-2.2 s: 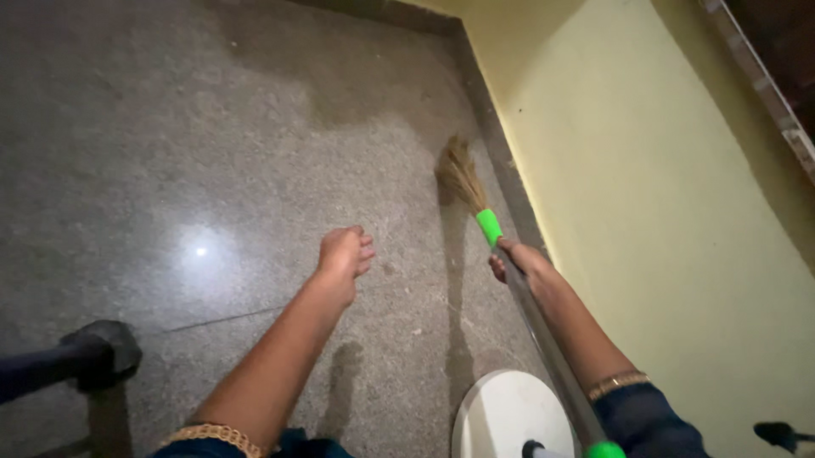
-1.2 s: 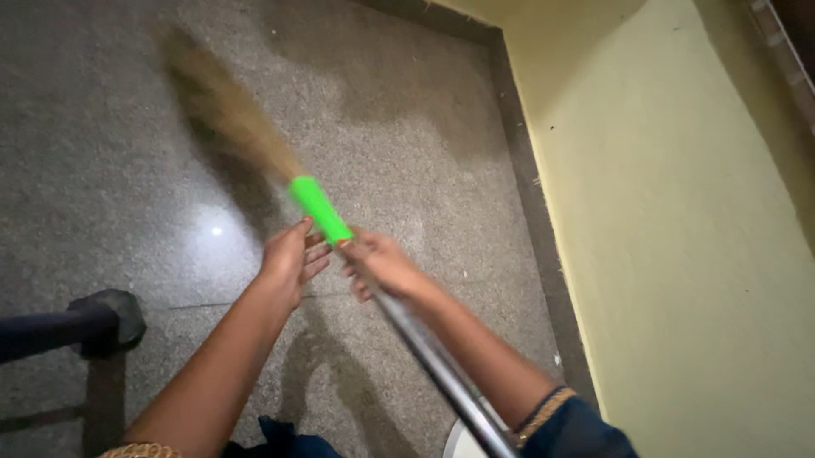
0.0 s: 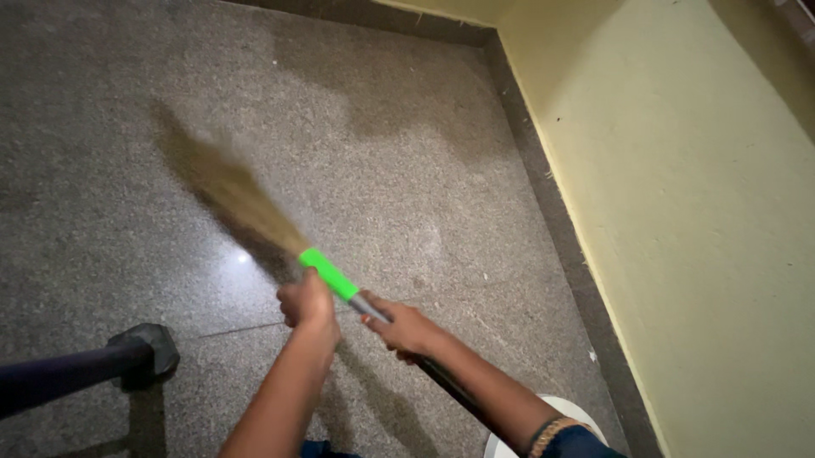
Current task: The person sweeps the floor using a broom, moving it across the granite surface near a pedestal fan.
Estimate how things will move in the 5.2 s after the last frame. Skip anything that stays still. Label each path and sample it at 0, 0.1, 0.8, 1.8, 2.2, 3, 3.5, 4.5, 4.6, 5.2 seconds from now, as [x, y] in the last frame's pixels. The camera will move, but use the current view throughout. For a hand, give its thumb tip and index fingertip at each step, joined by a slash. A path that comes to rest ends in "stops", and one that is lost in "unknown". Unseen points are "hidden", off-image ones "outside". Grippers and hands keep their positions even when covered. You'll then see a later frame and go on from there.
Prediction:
grass broom with green and steel handle: [353, 296] [337, 301] [476, 202] [472, 200] [473, 198] [462, 171] [339, 173] [496, 227] [517, 246] [491, 250]
left hand: [315, 271]/[305, 287] [303, 268]/[290, 286] [340, 263]/[339, 267] [516, 257]/[511, 264] [513, 276]/[505, 276] [475, 247]/[472, 267] [471, 245]/[482, 275] [580, 386]/[551, 378] [581, 385]/[545, 373] [585, 377]/[529, 381]
right hand: [364, 322]/[364, 288] [351, 325]/[345, 293] [484, 219]/[477, 221] [471, 207]/[470, 216] [475, 223]/[472, 231] [479, 221]/[478, 235] [414, 248]/[415, 221] [530, 342]/[539, 325] [539, 341]/[547, 333] [516, 343]/[532, 332]

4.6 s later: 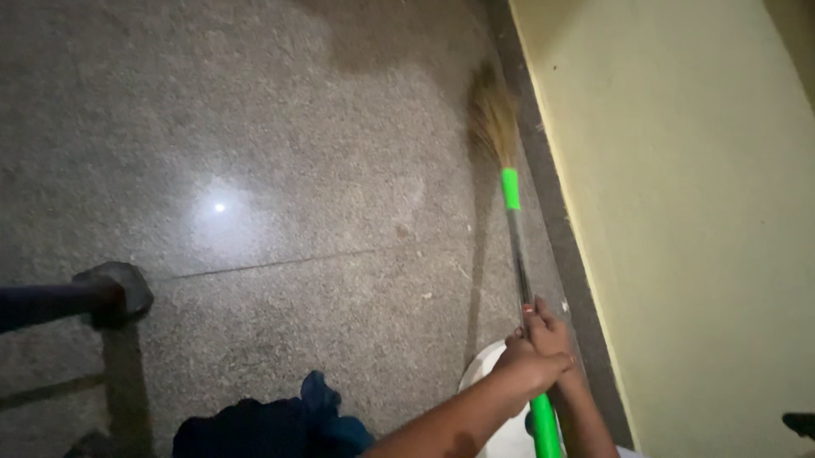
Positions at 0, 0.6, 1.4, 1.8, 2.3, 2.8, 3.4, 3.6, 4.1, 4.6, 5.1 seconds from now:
grass broom with green and steel handle: [513, 211] [488, 216] [291, 253] [407, 191] [514, 268] [410, 227] [333, 197] [437, 197] [525, 279] [384, 215] [291, 198]
left hand: [569, 356]/[532, 340] [577, 351]/[516, 349] [482, 348]/[447, 361] [530, 368]/[473, 356] [559, 386]/[494, 354] [499, 375]/[458, 374] [485, 380]/[426, 370] [526, 387]/[469, 366] [568, 422]/[502, 401] [472, 367]/[442, 373] [456, 368]/[411, 359]
right hand: [526, 308]/[533, 299] [506, 310]/[521, 298] [409, 352]/[403, 306] [456, 328]/[463, 294] [493, 330]/[502, 324] [426, 346]/[452, 297] [405, 361]/[412, 302] [446, 340]/[473, 291] [494, 356]/[517, 347] [411, 346]/[433, 296] [385, 361]/[389, 294]

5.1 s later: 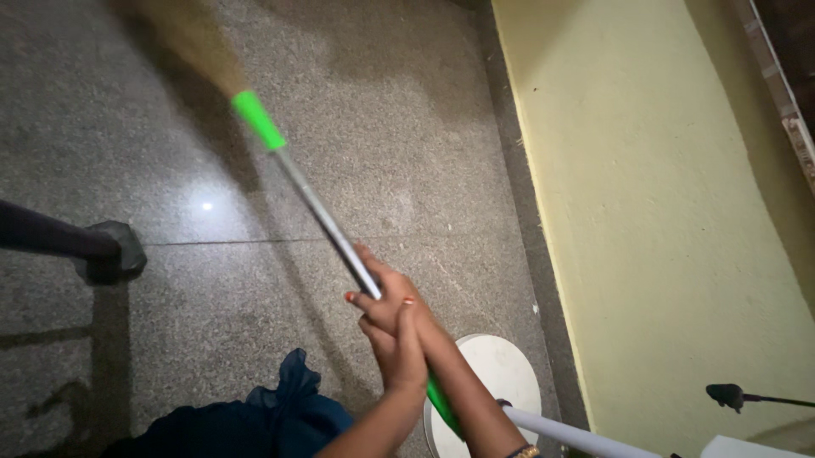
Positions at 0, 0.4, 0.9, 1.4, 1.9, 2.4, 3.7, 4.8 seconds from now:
grass broom with green and steel handle: [278, 149] [455, 195] [466, 239] [292, 171] [304, 142] [482, 221] [313, 144] [278, 142]
left hand: [407, 303]/[373, 304] [478, 333]/[440, 320] [483, 358]/[457, 348] [389, 301]/[366, 313] [416, 292]/[369, 302] [477, 313]/[446, 308] [398, 254]/[357, 275] [403, 314]/[370, 310]
right hand: [348, 296]/[356, 240] [427, 296]/[446, 275] [438, 322]/[450, 317] [335, 294]/[351, 249] [350, 281]/[364, 234] [441, 275]/[449, 281] [342, 256]/[360, 216] [338, 303]/[348, 251]

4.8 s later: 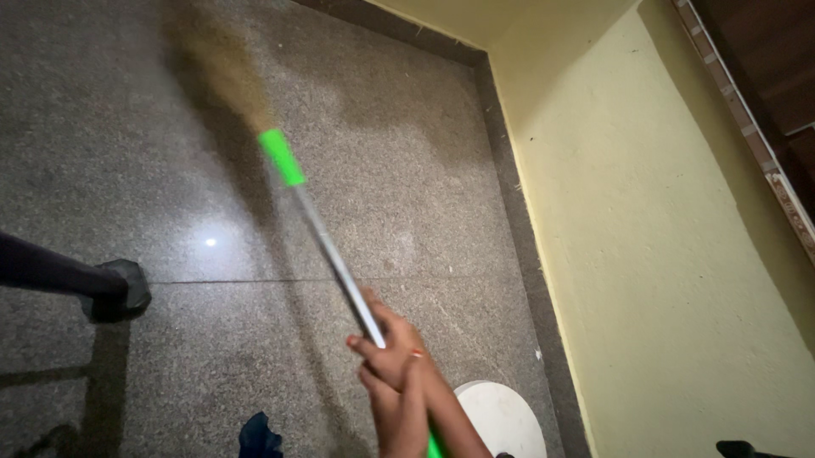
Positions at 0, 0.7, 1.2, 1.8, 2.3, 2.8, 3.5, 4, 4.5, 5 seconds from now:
grass broom with green and steel handle: [295, 186] [480, 295] [372, 243] [360, 206] [475, 296] [419, 243] [335, 191] [473, 287] [431, 247] [343, 236]
left hand: [410, 355]/[377, 350] [490, 422]/[463, 392] [430, 383]/[397, 381] [443, 367]/[409, 365] [480, 409]/[431, 383] [422, 361]/[387, 359] [432, 353]/[383, 341] [471, 375]/[440, 356] [443, 355]/[400, 342] [360, 329]/[346, 352]
right hand: [346, 343]/[357, 291] [444, 377]/[457, 374] [379, 372]/[405, 331] [385, 366]/[403, 323] [440, 358]/[442, 358] [377, 329]/[414, 312] [366, 336]/[383, 291] [429, 332]/[436, 330] [398, 321]/[410, 316] [373, 363]/[390, 315]

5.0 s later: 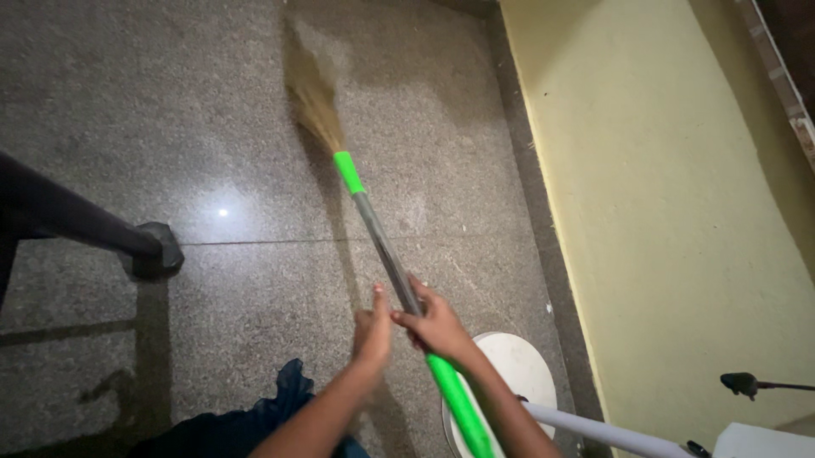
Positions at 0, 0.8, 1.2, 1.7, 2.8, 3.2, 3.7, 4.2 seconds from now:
grass broom with green and steel handle: [358, 195] [517, 260] [430, 223] [347, 185] [401, 158] [495, 218] [415, 220] [355, 208]
left hand: [378, 284]/[365, 307] [382, 275]/[385, 292] [403, 277]/[403, 299] [392, 258]/[396, 271] [380, 207]/[399, 221] [388, 276]/[402, 283] [381, 271]/[386, 288] [353, 260]/[362, 278]
right hand: [392, 315]/[407, 271] [509, 348]/[512, 344] [437, 335]/[449, 316] [396, 254]/[384, 274] [427, 231]/[415, 231] [499, 247]/[494, 261] [411, 288]/[426, 275] [383, 307]/[392, 279]

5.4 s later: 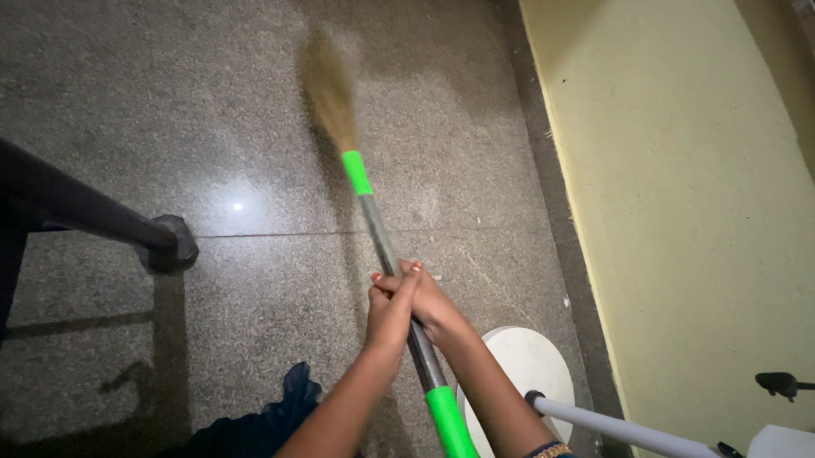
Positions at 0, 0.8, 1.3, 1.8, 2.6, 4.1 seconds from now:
grass broom with green and steel handle: [364, 196] [494, 269] [349, 209] [436, 188] [366, 204] [381, 193]
left hand: [413, 271]/[401, 283] [508, 334]/[481, 338] [387, 295]/[371, 299] [458, 305]/[446, 304] [394, 286]/[374, 282] [412, 305]/[397, 295]
right hand: [379, 275]/[387, 279] [479, 320]/[474, 310] [359, 296]/[378, 262] [427, 295]/[436, 261] [364, 286]/[376, 256] [384, 303]/[402, 264]

